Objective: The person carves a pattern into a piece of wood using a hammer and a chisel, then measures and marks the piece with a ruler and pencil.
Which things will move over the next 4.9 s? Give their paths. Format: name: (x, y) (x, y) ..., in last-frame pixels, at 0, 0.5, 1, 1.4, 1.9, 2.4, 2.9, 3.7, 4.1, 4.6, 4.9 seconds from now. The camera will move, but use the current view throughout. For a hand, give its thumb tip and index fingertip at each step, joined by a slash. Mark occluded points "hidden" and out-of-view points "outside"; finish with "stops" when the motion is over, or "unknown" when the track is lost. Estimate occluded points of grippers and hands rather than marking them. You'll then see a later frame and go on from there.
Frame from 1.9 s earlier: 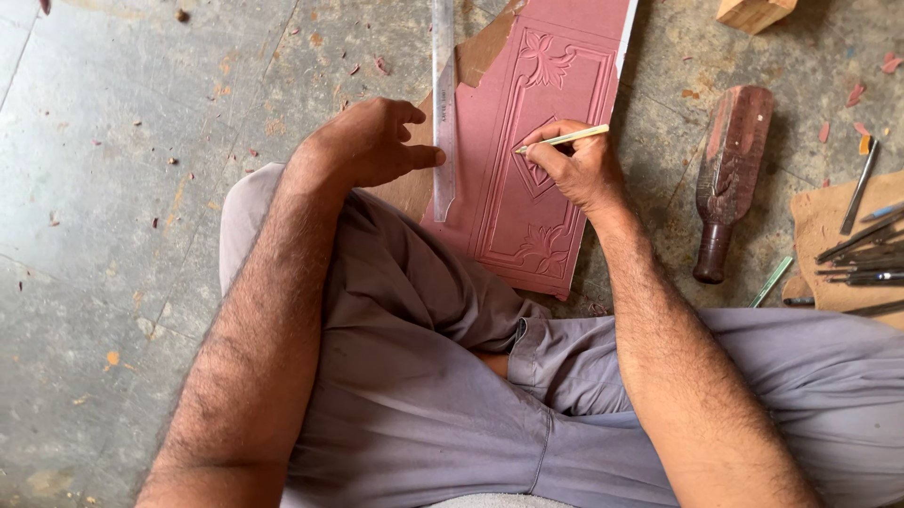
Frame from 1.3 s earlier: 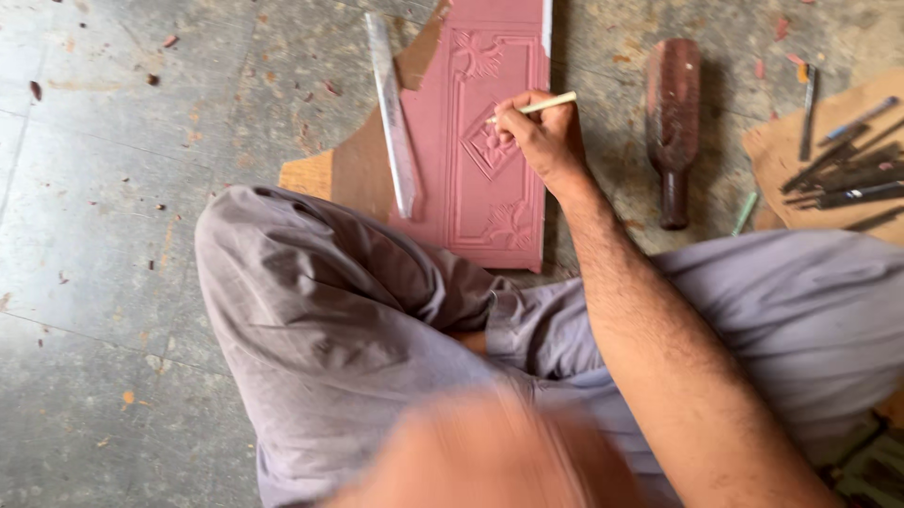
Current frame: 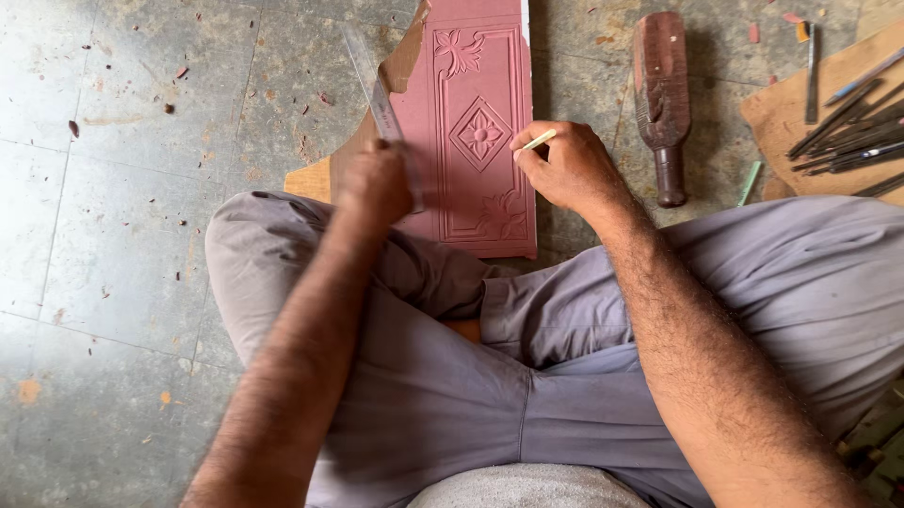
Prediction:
steel ruler: (384, 119) (440, 126) (451, 134) (451, 137) stops
pale yellow pencil: (535, 143) (524, 144) (529, 125) (527, 128) (522, 133) (516, 139) (508, 150) (498, 150) (495, 148) (494, 138) (504, 142)
left hand: (408, 187)/(383, 154) (465, 227)/(457, 182) (482, 200)/(446, 121) stops
right hand: (519, 154)/(519, 155) (509, 150)/(508, 151) (506, 130)/(503, 135) (507, 136)/(511, 145) (503, 142)/(507, 147) (498, 144)/(499, 148) (492, 157)/(488, 153) (483, 152)/(479, 144) (481, 150)/(476, 142) (482, 150)/(477, 146) (491, 157)/(486, 149)

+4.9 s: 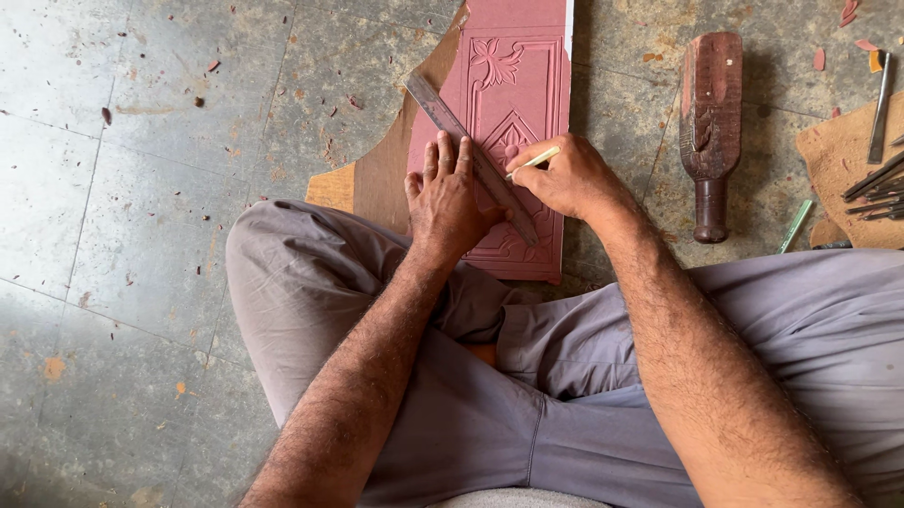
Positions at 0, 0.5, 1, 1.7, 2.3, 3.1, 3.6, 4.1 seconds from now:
steel ruler: (475, 159) (476, 159) (475, 160) (476, 160) (479, 164) (471, 169) (487, 180) (460, 186)
pale yellow pencil: (533, 162) (537, 166) (516, 150) (515, 149) (537, 176) (592, 184) (586, 169) (537, 170)
pink carved wooden panel: (507, 123) (507, 123) (507, 123) (507, 123) (507, 123) (529, 122) (532, 122) (519, 133)
left hand: (508, 220)/(460, 138) (509, 220)/(462, 138) (509, 220)/(463, 139) (509, 220)/(463, 139) (511, 222)/(464, 140) (466, 183)/(395, 146) (468, 183)/(410, 172) (456, 170)/(403, 168)
right hand: (518, 178)/(513, 168) (524, 184)/(519, 174) (498, 156)/(493, 152) (498, 157)/(494, 151) (523, 191)/(521, 181) (573, 192)/(601, 158) (586, 162)/(607, 114) (519, 163)/(508, 150)

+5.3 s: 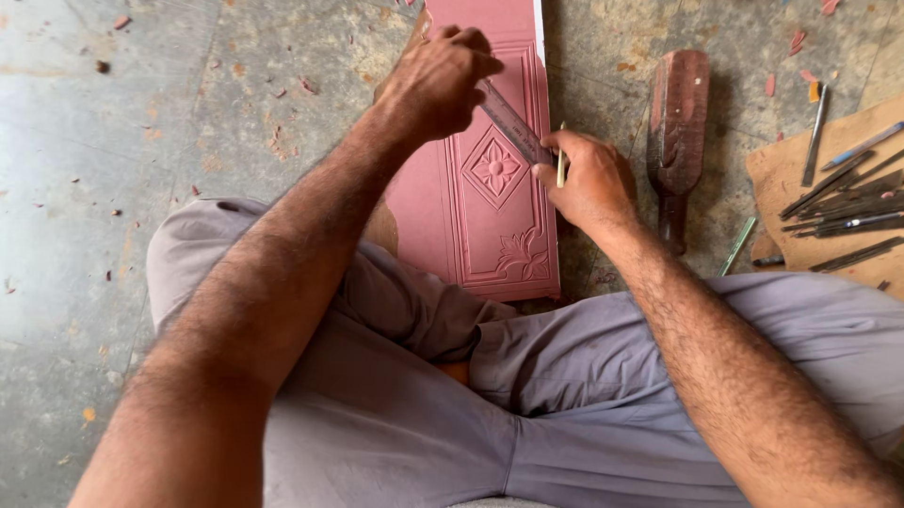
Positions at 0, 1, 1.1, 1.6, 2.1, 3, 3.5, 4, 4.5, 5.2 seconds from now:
left hand: (477, 94)/(497, 73) (488, 110)/(503, 109) (487, 111)/(502, 109) (487, 110)/(502, 108) (486, 106)/(500, 105) (492, 117)/(497, 108) (494, 115)/(499, 106) (486, 113)/(500, 106) stops

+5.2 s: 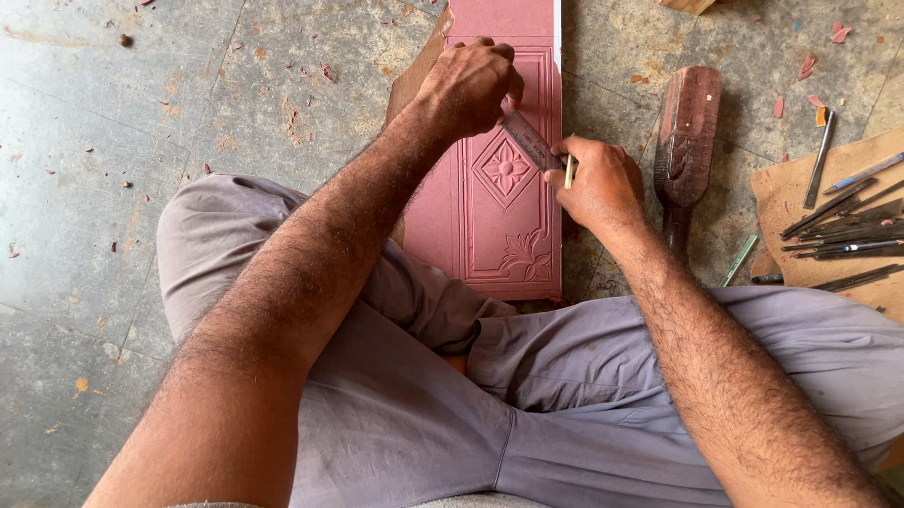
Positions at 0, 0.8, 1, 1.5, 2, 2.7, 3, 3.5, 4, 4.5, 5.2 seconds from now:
pale yellow pencil: (569, 165) (571, 164) (571, 163) (570, 165) (570, 168) (568, 169) (567, 167) (569, 167) (565, 169) (564, 169) (550, 157)
left hand: (500, 106)/(513, 103) (502, 110)/(512, 103) (504, 108)/(512, 102) (503, 108)/(514, 103) (501, 106)/(510, 105) (499, 108)/(511, 107) (502, 109)/(509, 107) (500, 104)/(510, 104) (501, 106)/(511, 107) (500, 110)/(509, 109) (520, 102)/(515, 106)
right hand: (545, 180)/(558, 155) (545, 181)/(557, 156) (546, 181)/(557, 156) (545, 181)/(557, 156) (548, 181)/(557, 160) (545, 182)/(555, 158) (544, 182)/(555, 158) (547, 181)/(558, 160) (554, 179)/(556, 165) (552, 183)/(557, 165) (534, 156)/(531, 151)

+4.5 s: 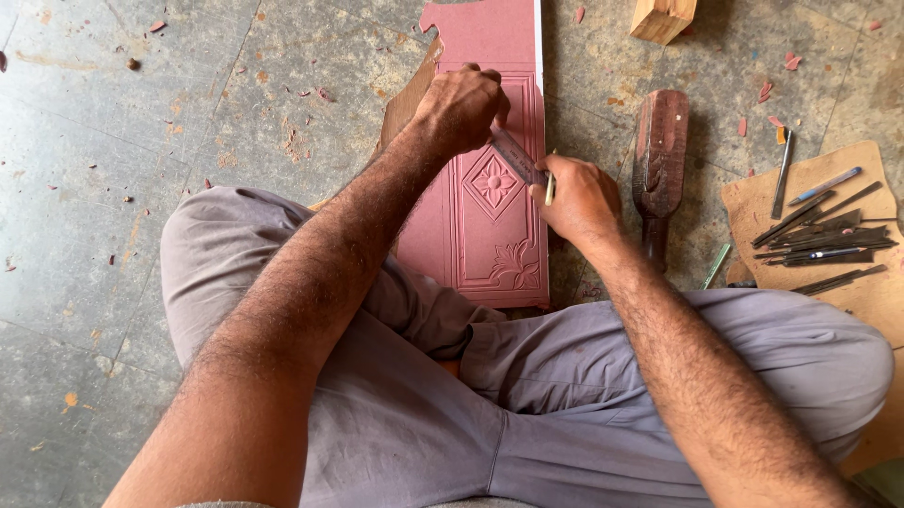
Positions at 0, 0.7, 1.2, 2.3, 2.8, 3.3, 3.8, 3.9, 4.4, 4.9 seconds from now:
pale yellow pencil: (549, 179) (536, 168) (527, 169) (554, 189) (558, 180) (555, 181) (558, 181) (566, 180) (552, 185) (554, 187)
left hand: (487, 123)/(496, 122) (507, 116)/(501, 120) (500, 123)/(501, 122) (499, 127)/(503, 129) (496, 126)/(500, 130) (492, 134)/(503, 132) (494, 130)/(504, 129) (494, 130)/(505, 128) (498, 128)/(501, 129) (500, 125)/(498, 125)
right hand: (538, 192)/(542, 175) (521, 166)/(518, 162) (511, 159)/(508, 163) (537, 183)/(535, 176) (539, 194)/(544, 171) (539, 194)/(541, 177) (539, 193)/(544, 175) (554, 179)/(556, 163) (536, 182)/(537, 179) (541, 182)/(541, 181)

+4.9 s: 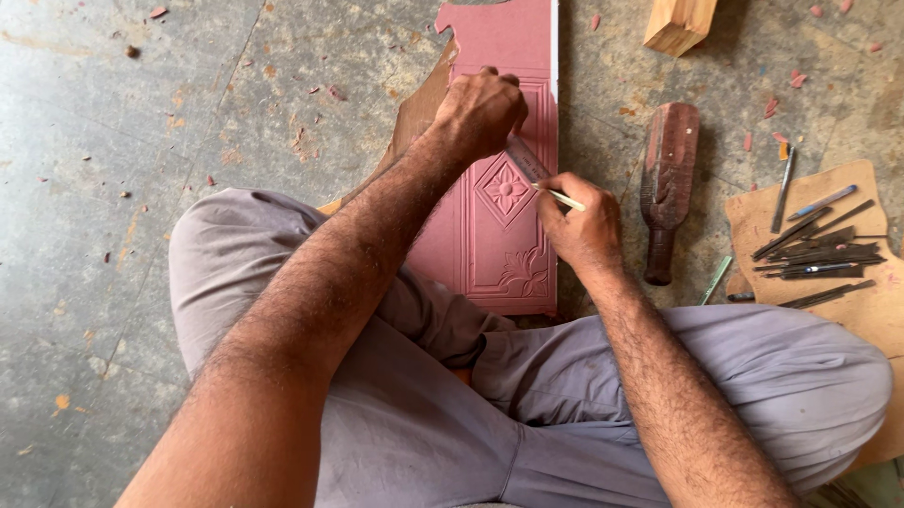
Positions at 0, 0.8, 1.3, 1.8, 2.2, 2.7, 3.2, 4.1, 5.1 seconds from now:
pale yellow pencil: (559, 196) (539, 176) (531, 169) (555, 192) (557, 192) (558, 193) (535, 170) (536, 173) (562, 194)
right hand: (547, 191)/(547, 189) (524, 166)/(524, 168) (514, 161)/(512, 163) (542, 188)/(540, 184) (543, 189)/(541, 187) (541, 187)/(539, 186) (515, 159)/(513, 163) (519, 162)/(520, 162) (543, 192)/(542, 191)

